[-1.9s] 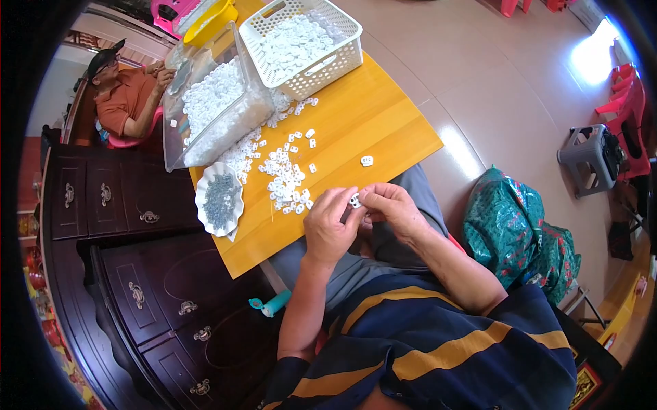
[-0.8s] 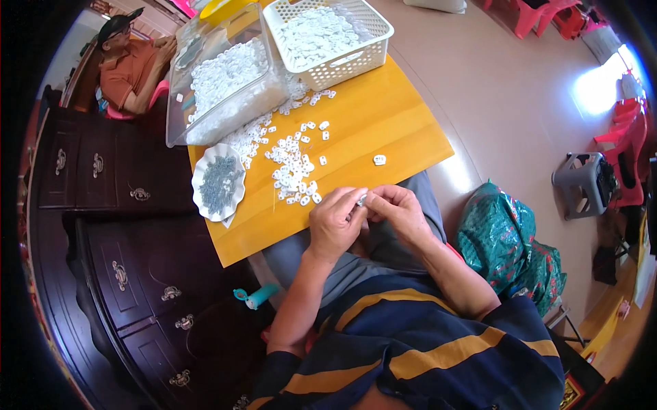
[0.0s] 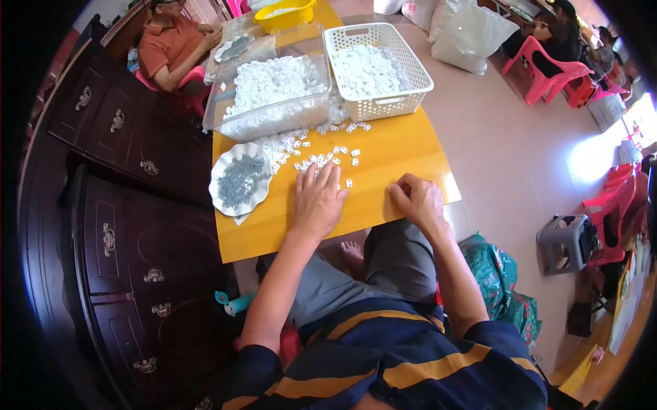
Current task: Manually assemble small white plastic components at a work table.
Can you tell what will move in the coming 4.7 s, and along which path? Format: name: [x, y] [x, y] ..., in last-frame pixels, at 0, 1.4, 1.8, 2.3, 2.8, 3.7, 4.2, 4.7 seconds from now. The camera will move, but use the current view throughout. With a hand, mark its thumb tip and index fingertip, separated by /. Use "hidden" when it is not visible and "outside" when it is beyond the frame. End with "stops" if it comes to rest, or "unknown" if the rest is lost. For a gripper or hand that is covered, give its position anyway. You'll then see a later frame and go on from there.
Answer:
small white plastic piece: [349, 183] hidden [386, 213] [375, 224] [376, 225] [372, 229] stops
left hand: [346, 193]/[337, 169] [369, 231]/[355, 204] [366, 232]/[364, 228] [371, 230]/[369, 229] [365, 232]/[368, 229] [362, 232]/[362, 221] stops
right hand: [395, 187]/[402, 187] [359, 193]/[364, 189] [386, 213]/[388, 215] [378, 229]/[373, 227] [380, 227]/[374, 229] [374, 232]/[370, 228] stops

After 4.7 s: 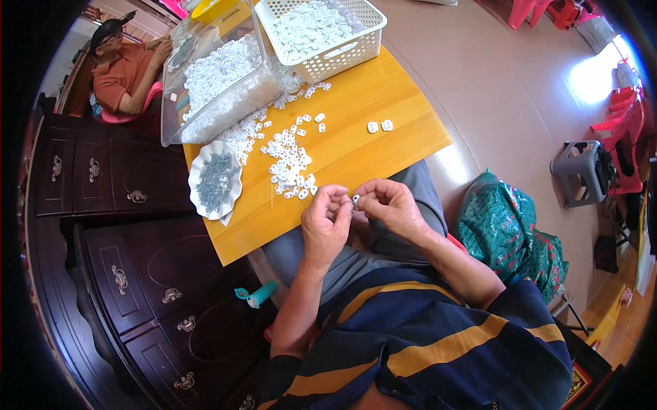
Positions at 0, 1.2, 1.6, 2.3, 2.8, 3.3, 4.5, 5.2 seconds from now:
small white plastic piece: [356, 199] [356, 194] [359, 193] [333, 201] [301, 219] [344, 200] stops
small white plastic piece: [313, 190] [317, 189] [320, 196] hidden hidden [317, 199] [334, 200] [338, 200]
left hand: [348, 203]/[344, 191] [321, 198]/[315, 183] [329, 198]/[321, 190] [337, 205]/[332, 202] [333, 202]/[329, 196] [324, 200]/[321, 189] [334, 203]/[333, 190] [337, 203]/[336, 192]
right hand: [361, 202]/[356, 199] [360, 194]/[356, 190] [363, 195]/[361, 191] [338, 202]/[334, 199] [305, 220]/[303, 218] [347, 199]/[346, 198] [353, 198]/[351, 193] [352, 201]/[354, 198]

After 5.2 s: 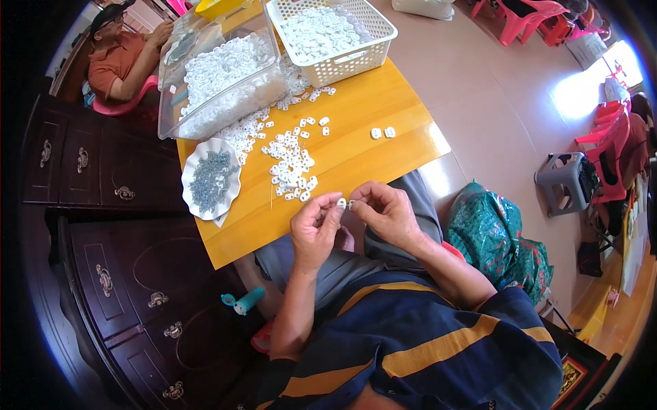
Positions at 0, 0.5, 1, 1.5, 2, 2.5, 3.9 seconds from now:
small white plastic piece: [351, 204] [350, 206] [353, 207] [354, 205] [359, 191] [380, 144] hidden
small white plastic piece: [342, 203] [347, 207] [351, 208] [352, 206] [359, 191] [380, 144] hidden
left hand: [339, 206]/[338, 195] [353, 215]/[350, 195] [357, 213]/[352, 195] [357, 209]/[354, 195] [346, 214]/[339, 197] [307, 174]/[301, 164] [307, 211]/[303, 201]
right hand: [354, 205]/[356, 202] [355, 206]/[350, 206] [360, 198]/[354, 203] [359, 197]/[353, 208] [364, 188]/[367, 192] [385, 145]/[393, 144] [325, 127]/[336, 125]

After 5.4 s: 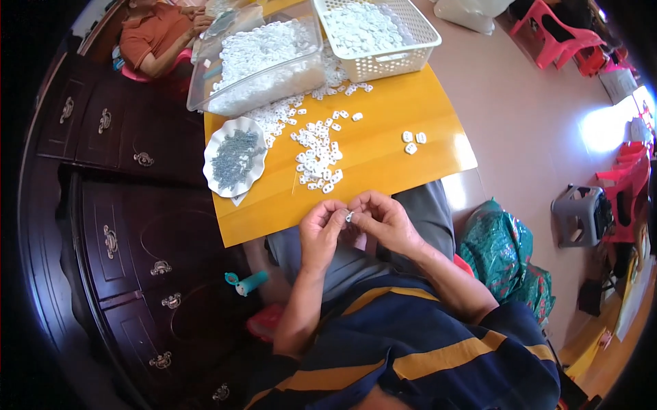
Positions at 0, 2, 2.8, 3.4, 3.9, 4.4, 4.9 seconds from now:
small white plastic piece: [350, 216] [357, 213] stops
small white plastic piece: [327, 188] [327, 188] [325, 189] [329, 193] [339, 196] [349, 201] [350, 202]
left hand: [345, 209]/[345, 209] [346, 211]/[346, 210] [322, 197]/[320, 187] [328, 195]/[324, 190] [333, 196]/[335, 191] [343, 201]/[345, 194] [344, 200]/[347, 193]
right hand: [355, 215]/[352, 210] [361, 212]/[364, 206] [363, 205]/[368, 197] [363, 206]/[368, 198] stops

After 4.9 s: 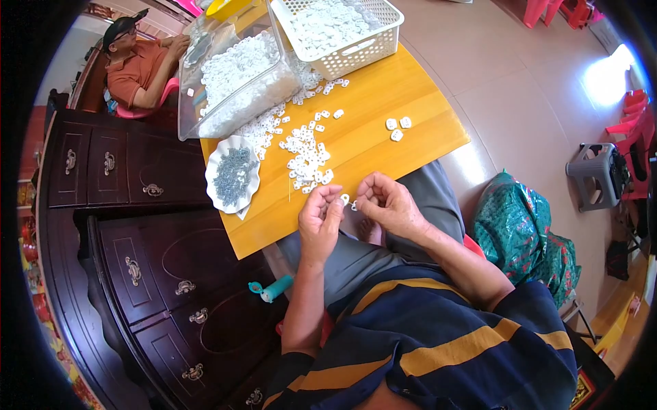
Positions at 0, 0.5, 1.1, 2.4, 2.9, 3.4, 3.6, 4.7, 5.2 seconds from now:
small white plastic piece: [344, 199] [336, 197] [333, 196] [353, 196] [354, 198] stops
left hand: [339, 198]/[341, 191] [333, 199]/[336, 188] [331, 196]/[335, 190] [359, 205]/[353, 189] [361, 203]/[354, 189] [363, 206]/[359, 187] [362, 208]/[359, 189] stops

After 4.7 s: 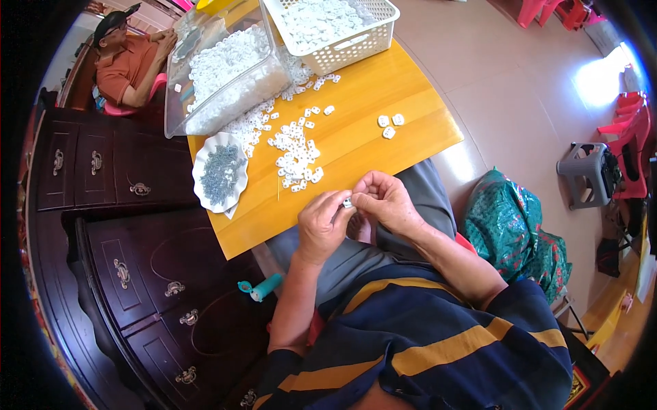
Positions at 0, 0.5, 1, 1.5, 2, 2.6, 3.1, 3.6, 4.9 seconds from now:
small white plastic piece: [348, 203] [348, 201] [348, 201] [347, 199] [360, 180] [380, 147] [396, 121] stops
small white plastic piece: [347, 203] [347, 201] [347, 201] [347, 199] [360, 180] [380, 147] [396, 121] stops
left hand: [350, 206]/[348, 194] [355, 206]/[349, 191] [352, 205]/[349, 193] [353, 204]/[349, 192] [348, 198]/[343, 182] [335, 194]/[335, 188] [336, 194]/[335, 188] [327, 192]/[329, 187] [325, 188]/[325, 186]
right hand: [353, 197]/[356, 192] [354, 196]/[357, 192] [354, 196]/[359, 193] [354, 195]/[359, 192] [367, 177]/[372, 175] [402, 122]/[406, 118] [314, 133]/[315, 130] [308, 134]/[312, 128] [326, 147]/[322, 143]

